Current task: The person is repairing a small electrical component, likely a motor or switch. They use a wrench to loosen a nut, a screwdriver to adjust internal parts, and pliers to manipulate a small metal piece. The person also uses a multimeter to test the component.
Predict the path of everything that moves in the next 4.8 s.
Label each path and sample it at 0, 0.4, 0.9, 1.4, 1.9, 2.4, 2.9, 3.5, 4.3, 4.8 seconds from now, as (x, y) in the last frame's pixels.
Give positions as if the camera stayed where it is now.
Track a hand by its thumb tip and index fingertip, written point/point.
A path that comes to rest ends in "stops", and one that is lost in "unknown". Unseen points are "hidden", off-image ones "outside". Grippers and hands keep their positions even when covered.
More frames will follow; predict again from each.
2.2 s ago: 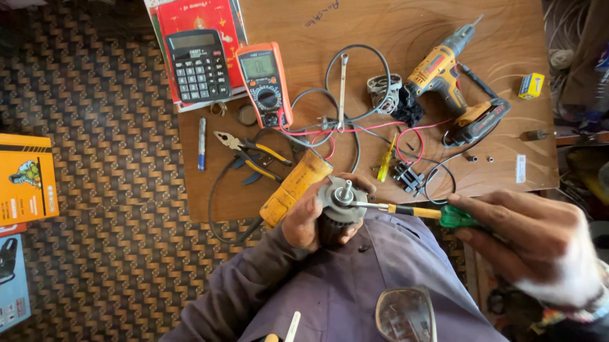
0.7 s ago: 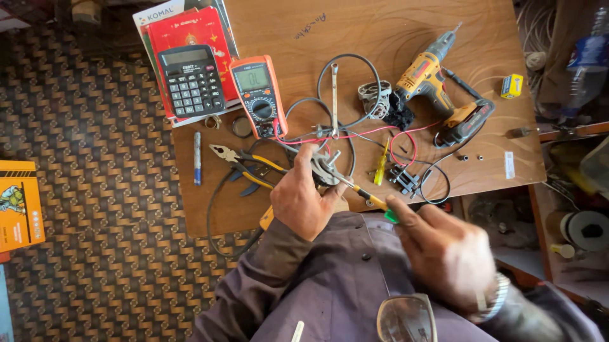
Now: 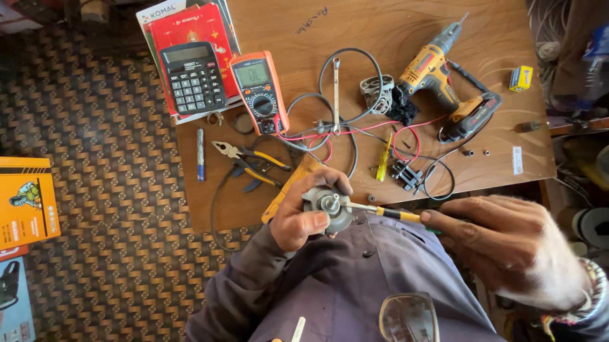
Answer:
motor armature with grey metal bearing plate: (327, 208) (330, 211) (324, 181) (324, 165) (323, 150) (320, 154) (323, 147) (321, 183) (317, 169) (330, 163)
screwdriver with green handle and yellow shaft: (422, 219) (418, 212) (400, 221) (386, 213) (374, 202) (383, 212) (374, 208) (405, 222) (406, 224) (386, 225)
left hand: (322, 218)/(343, 190) (323, 220)/(338, 188) (354, 192)/(319, 154) (350, 168)/(320, 133) (348, 155)/(319, 124) (349, 161)/(311, 129) (353, 155)/(314, 127) (325, 205)/(333, 165) (343, 181)/(314, 145) (359, 162)/(324, 136)
right hand: (451, 249)/(431, 215) (438, 235)/(421, 207) (417, 243)/(407, 208) (397, 239)/(385, 198) (380, 226)/(377, 189) (409, 219)/(388, 220) (393, 214)/(369, 206) (419, 236)/(399, 209) (414, 239)/(401, 211) (401, 229)/(373, 218)

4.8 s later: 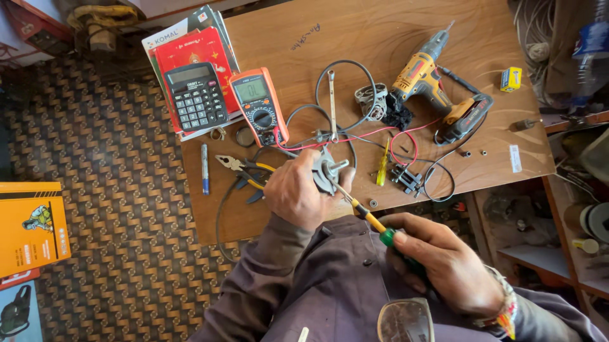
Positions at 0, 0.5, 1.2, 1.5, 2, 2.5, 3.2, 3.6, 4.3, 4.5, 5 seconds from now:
motor armature with grey metal bearing plate: (324, 173) (309, 159) (311, 182) (309, 168) (316, 163) (326, 161) (319, 173) (326, 189) (321, 173) (327, 174) (327, 163)
screwdriver with green handle and yellow shaft: (383, 231) (378, 218) (384, 227) (397, 213) (374, 225) (368, 218) (397, 209) (407, 225) (395, 220) (393, 225) (376, 219)
left hand: (352, 170)/(316, 147) (341, 165)/(300, 138) (332, 203)/(314, 158) (341, 176)/(301, 146) (338, 157)/(308, 134) (342, 157)/(319, 135) (341, 196)/(332, 159) (329, 210)/(344, 174) (344, 190)/(326, 154) (348, 188)/(325, 144) (344, 167)/(320, 132)
right hand: (398, 235)/(371, 225) (388, 228)/(374, 211) (391, 239)/(382, 218) (407, 231)/(390, 210) (390, 226)/(366, 225) (382, 220)/(365, 224) (410, 218)/(391, 198) (421, 235)/(403, 212) (404, 232)/(393, 211) (401, 234)/(386, 215) (388, 224)/(369, 214)

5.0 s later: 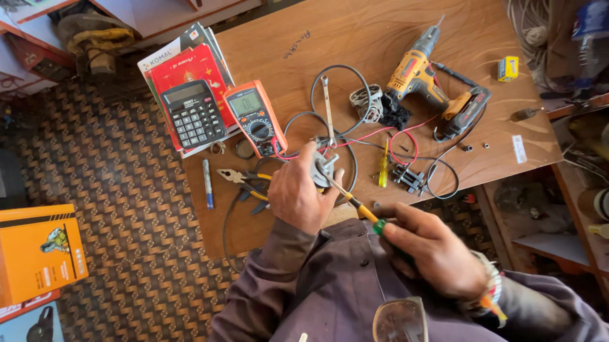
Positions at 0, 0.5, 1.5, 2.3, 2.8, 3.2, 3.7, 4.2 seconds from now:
motor armature with grey metal bearing plate: (323, 170) (320, 175) (315, 200) (317, 215) (301, 188) (308, 184) (307, 194) (327, 243)
screwdriver with green handle and yellow shaft: (376, 222) (371, 222) (395, 228) (395, 232) (390, 234) (376, 230) (395, 239) (421, 246)
left hand: (341, 172)/(312, 140) (341, 184)/(316, 150) (314, 210)/(327, 176) (303, 219)/(335, 203) (300, 196)/(307, 169) (303, 181)/(305, 159) (278, 175)/(309, 163) (318, 243)/(346, 234)
right hand: (388, 227)/(368, 217) (382, 228)/(363, 217) (404, 246)/(390, 217) (408, 246)/(390, 223) (403, 249)/(381, 219) (388, 246)/(372, 214) (401, 242)/(395, 214) (441, 263)/(417, 232)

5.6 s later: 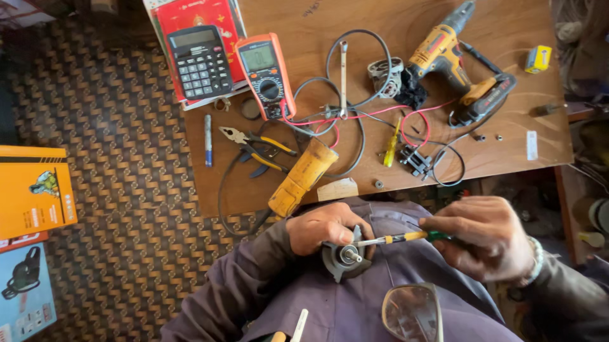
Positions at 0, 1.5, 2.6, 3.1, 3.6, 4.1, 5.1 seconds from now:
motor armature with grey metal bearing plate: (346, 256) (356, 276) (342, 206) (347, 203) (347, 204) (339, 194) (335, 192)
screwdriver with green handle and yellow shaft: (427, 235) (410, 211) (472, 192) (435, 259) (432, 243) (421, 233) (523, 209)
left hand: (349, 239)/(370, 253) (363, 247)/(372, 267) (332, 164)/(360, 199) (334, 164)/(371, 193) (319, 172)/(360, 185) (310, 166)/(351, 175) (304, 153)/(352, 174)
right hand: (440, 238)/(425, 217) (502, 89)/(464, 137) outside/(580, 177) (566, 329)/(573, 318) (599, 317)/(555, 303) (539, 315)/(520, 303) (525, 271)/(559, 271)

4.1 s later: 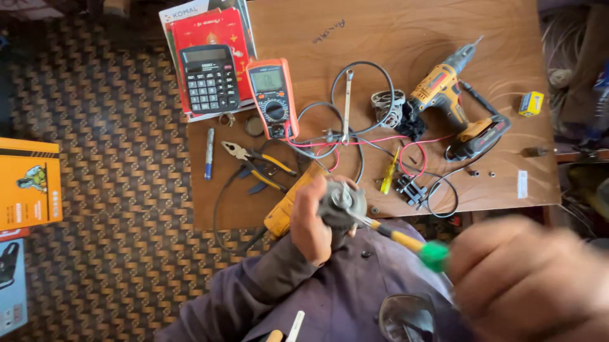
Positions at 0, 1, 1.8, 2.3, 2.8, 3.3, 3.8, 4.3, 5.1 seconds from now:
motor armature with grey metal bearing plate: (341, 208) (337, 206) (338, 214) (327, 214) (337, 223) (347, 191) (354, 197) (358, 199) (352, 193)
screwdriver with green handle and yellow shaft: (422, 250) (517, 234) (438, 258) (408, 241) (562, 198) (437, 235) (408, 238) (412, 223) (408, 194)
left hand: (315, 179)/(353, 191) (310, 165)/(354, 190) (324, 162)/(366, 207) (318, 166)/(353, 206) (306, 172)/(360, 208) (366, 215)/(350, 175) (378, 220)/(359, 177) (385, 219)/(364, 195) (378, 211)/(360, 189)
right hand: (531, 332)/(512, 321) (518, 292)/(549, 293) (525, 334)/(533, 319) (495, 326)/(514, 310) (510, 264)/(520, 262) (461, 295)/(547, 308) (475, 327)/(517, 316) (444, 262)/(512, 278) (508, 179)/(517, 186)

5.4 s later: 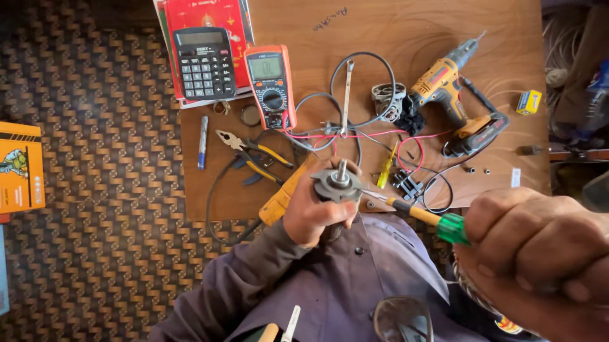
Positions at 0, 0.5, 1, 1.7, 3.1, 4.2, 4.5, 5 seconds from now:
motor armature with grey metal bearing plate: (337, 188) (343, 205) (343, 224) (357, 183) (347, 186) (338, 201) (338, 206) (387, 280)
screwdriver with green handle and yellow shaft: (441, 222) (456, 226) (446, 222) (467, 215) (512, 174) (444, 202) (452, 196) (432, 221)
left hand: (352, 207)/(357, 176) (330, 231)/(372, 201) (321, 254)/(375, 234) (383, 202)/(351, 159) (372, 205)/(357, 169) (329, 222)/(366, 189) (323, 231)/(369, 198) (359, 304)/(396, 254)
right hand: (454, 295)/(560, 294) (513, 283)/(564, 280) (541, 231)/(575, 230) (564, 299)/(556, 273) outside/(593, 196) (598, 227)/(577, 236) (602, 179)/(586, 202) (582, 139)/(583, 152)

